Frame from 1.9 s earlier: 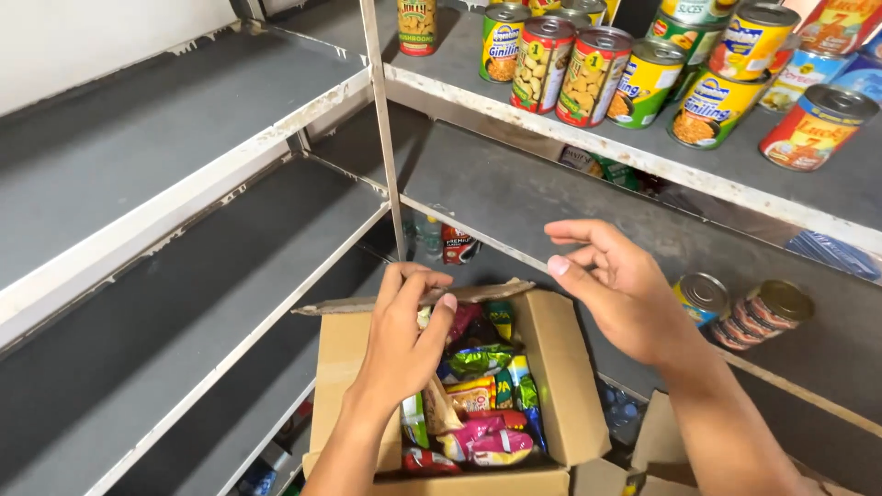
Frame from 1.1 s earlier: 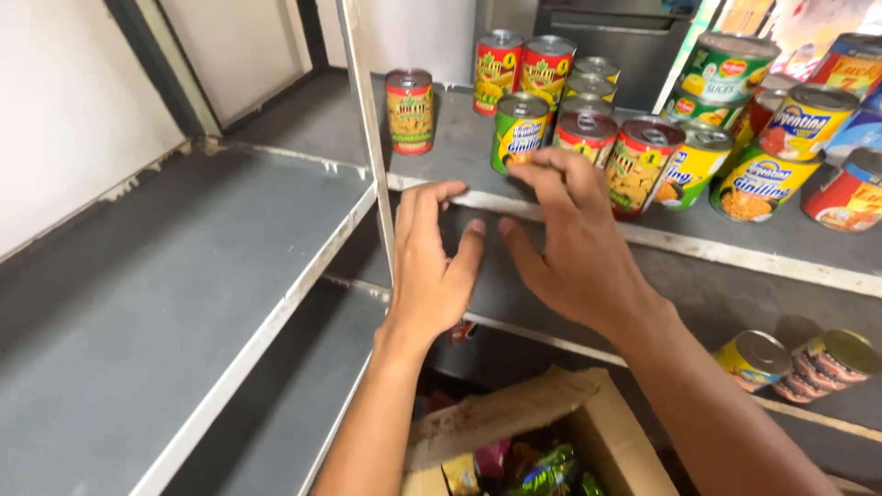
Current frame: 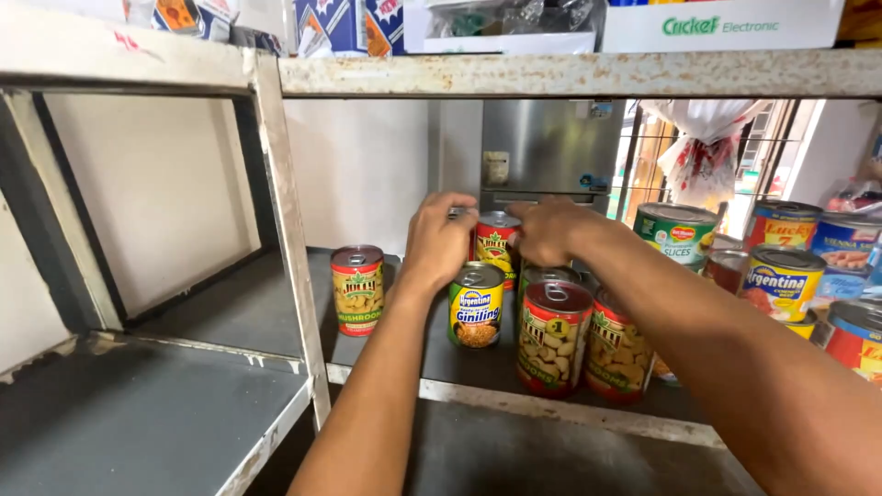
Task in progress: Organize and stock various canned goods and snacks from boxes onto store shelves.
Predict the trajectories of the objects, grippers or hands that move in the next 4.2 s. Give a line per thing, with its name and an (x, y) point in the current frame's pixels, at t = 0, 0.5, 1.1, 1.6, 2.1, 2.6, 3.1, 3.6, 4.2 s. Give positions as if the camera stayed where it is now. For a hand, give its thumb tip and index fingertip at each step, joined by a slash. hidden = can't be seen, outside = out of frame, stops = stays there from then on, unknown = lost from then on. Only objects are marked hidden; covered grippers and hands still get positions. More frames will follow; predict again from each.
red and yellow Jolly corn can: (462, 227) (460, 223) (461, 229) (466, 198) (472, 258) (770, 470) outside hidden hidden
left hand: (472, 214)/(472, 202) (477, 224)/(449, 217) (483, 238)/(441, 199) (491, 209)/(445, 155) (498, 238)/(430, 201) (668, 370)/(700, 340) unknown
right hand: (513, 248)/(510, 208) (515, 247)/(512, 207) (508, 257)/(522, 233) (494, 241)/(516, 187) (524, 229)/(527, 220) outside/(749, 371) outside unknown

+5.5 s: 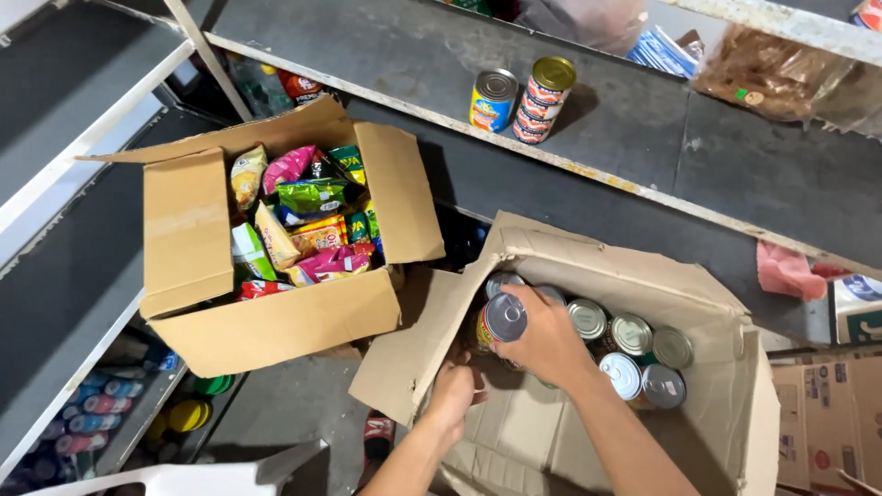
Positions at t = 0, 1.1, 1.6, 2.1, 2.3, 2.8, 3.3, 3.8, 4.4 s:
red and yellow Jolly corn can: (500, 322) (464, 368) stops
left hand: (473, 372)/(475, 350) (405, 356)/(421, 343) (359, 294)/(379, 283) (230, 145)/(243, 106) (201, 117)/(214, 79) outside outside outside outside
right hand: (495, 349)/(504, 291) (474, 402)/(459, 349) (416, 295)/(434, 253) (258, 149)/(259, 136) (235, 120)/(234, 112) outside outside outside outside

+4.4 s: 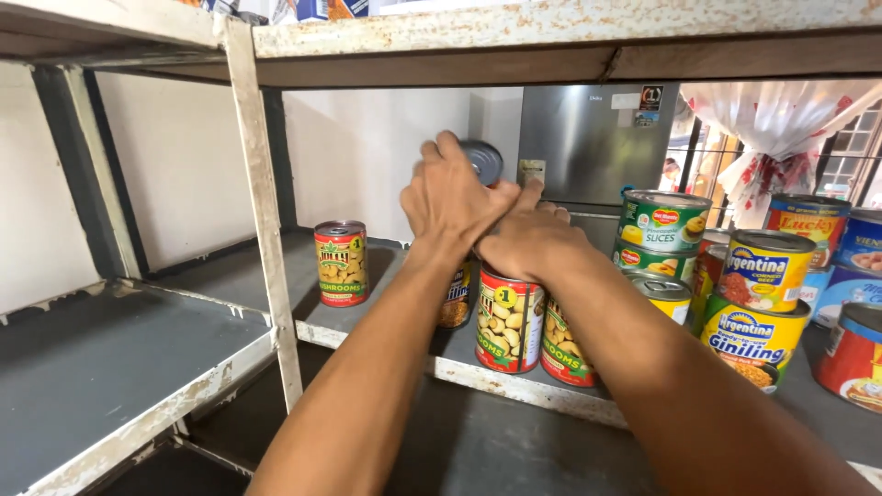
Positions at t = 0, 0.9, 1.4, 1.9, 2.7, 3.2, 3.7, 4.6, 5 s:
red and yellow Jolly corn can: (477, 165) (241, 164) hidden hidden hidden hidden hidden hidden hidden
left hand: (510, 189)/(451, 158) (287, 217)/(170, 108) unknown
right hand: (475, 231)/(509, 175) (491, 347)/(481, 113) unknown

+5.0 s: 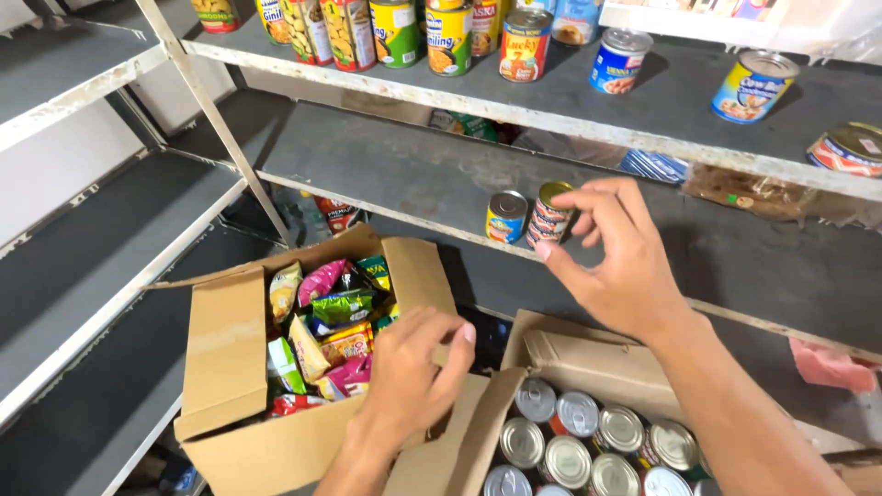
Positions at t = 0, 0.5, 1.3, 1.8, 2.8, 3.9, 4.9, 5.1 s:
red and yellow Alaska milk can: (484, 25) (484, 25) (484, 25) (484, 25) (474, 9) (457, 38) (601, 264) (676, 370)
red Lucky 7 can: (524, 47) (524, 47) (562, 31) (566, 41) (572, 59) stops
stack of two yellow Argentina cans: (448, 30) (448, 30) (458, 16) (502, 12) (535, 27) stops
left hand: (470, 334)/(463, 336) (449, 56)/(419, 11) (478, 61)/(434, 16) (516, 60)/(474, 10) (488, 68)/(483, 51) (450, 59)/(414, 1) (560, 225)/(590, 220) (645, 346)/(662, 333)
right hand: (544, 250)/(557, 202) (495, 58)/(514, 22) (531, 68)/outside (534, 25)/(535, 27) (504, 32)/outside (465, 71)/outside (566, 294)/(613, 209) (657, 403)/(685, 314)

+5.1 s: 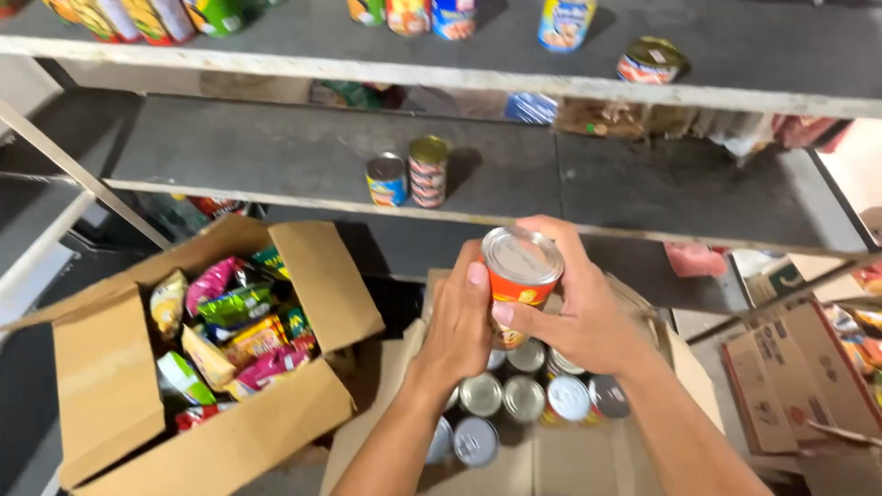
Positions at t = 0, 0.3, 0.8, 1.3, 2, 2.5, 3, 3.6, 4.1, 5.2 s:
red and yellow Alaska milk can: (518, 280) (565, 379) (517, 439) (524, 445) stops
left hand: (474, 262)/(505, 251) (530, 358)/(540, 332) (500, 432)/(476, 379) (506, 447)/(481, 381) (510, 449)/(481, 374) (505, 385)/(490, 359) (422, 265)/(417, 262) (324, 135)/(323, 136) outside outside
right hand: (501, 311)/(518, 228) (564, 419)/(560, 334) (533, 475)/(512, 415) (545, 456)/(536, 413) outside outside/(478, 440) (471, 260)/(466, 250) (374, 106)/(375, 70) (307, 3)/outside outside

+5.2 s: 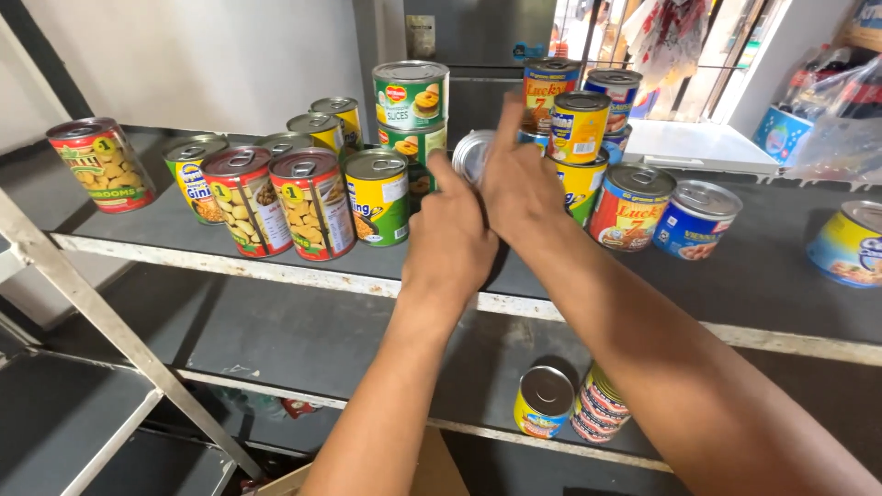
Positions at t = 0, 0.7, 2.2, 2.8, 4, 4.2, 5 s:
red and yellow Alaska milk can: (477, 157) (573, 266) outside outside outside outside outside
left hand: (481, 216)/(442, 163) (575, 342)/(531, 237) outside outside outside outside outside
right hand: (486, 169)/(520, 105) (588, 337)/(649, 235) outside outside outside outside outside

